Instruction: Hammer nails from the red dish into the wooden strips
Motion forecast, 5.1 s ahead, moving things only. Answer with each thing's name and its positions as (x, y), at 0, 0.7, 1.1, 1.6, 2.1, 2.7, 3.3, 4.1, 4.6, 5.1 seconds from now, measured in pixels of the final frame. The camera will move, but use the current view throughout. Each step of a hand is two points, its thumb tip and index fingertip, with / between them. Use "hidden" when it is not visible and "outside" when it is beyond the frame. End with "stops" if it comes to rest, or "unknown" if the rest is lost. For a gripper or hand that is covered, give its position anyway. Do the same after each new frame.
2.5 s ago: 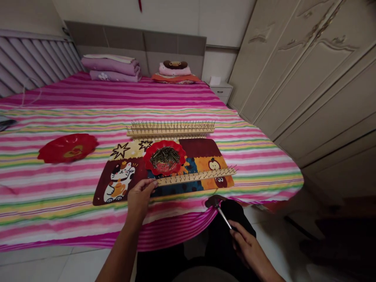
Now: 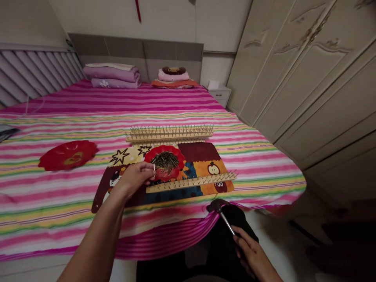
claw hammer with black grip: (229, 226) (229, 227) (210, 222) (168, 203) (228, 225) (229, 227) (226, 228) (226, 229) (222, 229) (164, 198)
small metal nail: (154, 168) (153, 188) (153, 188) hidden hidden hidden hidden hidden hidden hidden
small metal nail: hidden hidden hidden hidden hidden hidden (153, 171) (146, 188) (148, 190) (150, 189)
left hand: (157, 171)/(156, 169) (153, 188)/(151, 189) (152, 190)/(153, 191) (151, 192)/(153, 194) (152, 184)/(153, 182) (176, 167)/(176, 168) (154, 173)/(151, 174) (148, 188)/(146, 188) (148, 190)/(147, 191) (147, 191)/(149, 191)
right hand: (233, 234)/(228, 227) (231, 234)/(227, 227) (215, 231)/(208, 222) (173, 210)/(165, 202) (233, 233)/(227, 226) (233, 233)/(227, 227) (231, 235)/(226, 228) (231, 236)/(227, 229) (227, 239)/(221, 230) (170, 205)/(161, 194)

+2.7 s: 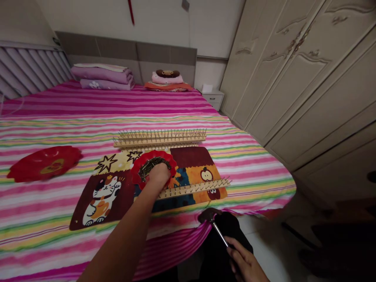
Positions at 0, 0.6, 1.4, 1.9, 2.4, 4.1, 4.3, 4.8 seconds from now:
claw hammer with black grip: (223, 238) (220, 240) (220, 240) (216, 241) (152, 212) (233, 172) (235, 176) (235, 176)
small metal nail: hidden (142, 181) (134, 199) (135, 201) (138, 200) hidden hidden hidden
left hand: (167, 174)/(168, 176) (142, 183)/(139, 184) (136, 199)/(134, 199) (136, 202)/(135, 202) (135, 203)/(138, 203) (133, 206)/(134, 203) (135, 212)/(134, 205) (146, 262)/(156, 249)
right hand: (227, 245)/(221, 238) (225, 247)/(219, 238) (224, 248)/(220, 239) (220, 253)/(214, 241) (157, 221)/(148, 208) (241, 190)/(237, 180) (254, 221)/(252, 210) (218, 243)/(209, 230)

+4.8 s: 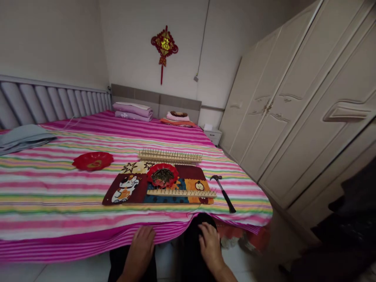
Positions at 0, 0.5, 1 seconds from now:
left hand: (149, 240)/(157, 234) (150, 251)/(157, 243) (150, 242)/(152, 243)
right hand: (204, 238)/(199, 228) (196, 249)/(188, 237) (196, 220)/(192, 217)

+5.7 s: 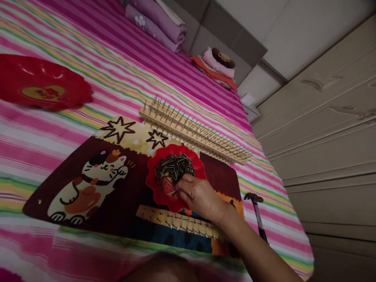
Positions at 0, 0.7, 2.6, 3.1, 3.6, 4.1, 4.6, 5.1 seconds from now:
right hand: (180, 190)/(177, 193) (177, 186)/(178, 190) (185, 190)/(183, 187) (184, 190)/(178, 184) (185, 191)/(182, 190) (194, 176)/(192, 177) (181, 187)/(179, 184) (188, 188)/(184, 183)

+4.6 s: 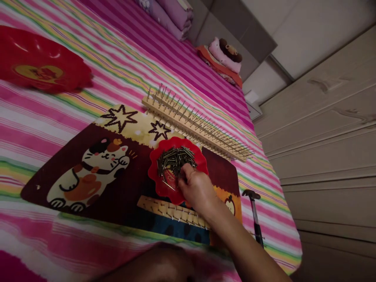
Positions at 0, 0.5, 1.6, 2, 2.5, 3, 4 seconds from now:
right hand: (182, 180)/(180, 177) (189, 181)/(185, 176) (174, 183)/(172, 183) (184, 155)/(182, 152) (169, 178)/(164, 175) (170, 185)/(170, 180) (184, 157)/(180, 152)

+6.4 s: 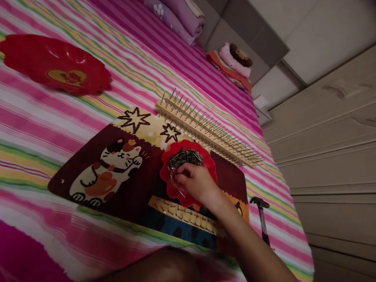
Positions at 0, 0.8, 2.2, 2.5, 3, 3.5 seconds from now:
right hand: (178, 173)/(178, 174) (174, 171)/(173, 173) (211, 175)/(209, 179) (210, 196)/(203, 192) (199, 201)/(194, 188) (193, 200)/(189, 189)

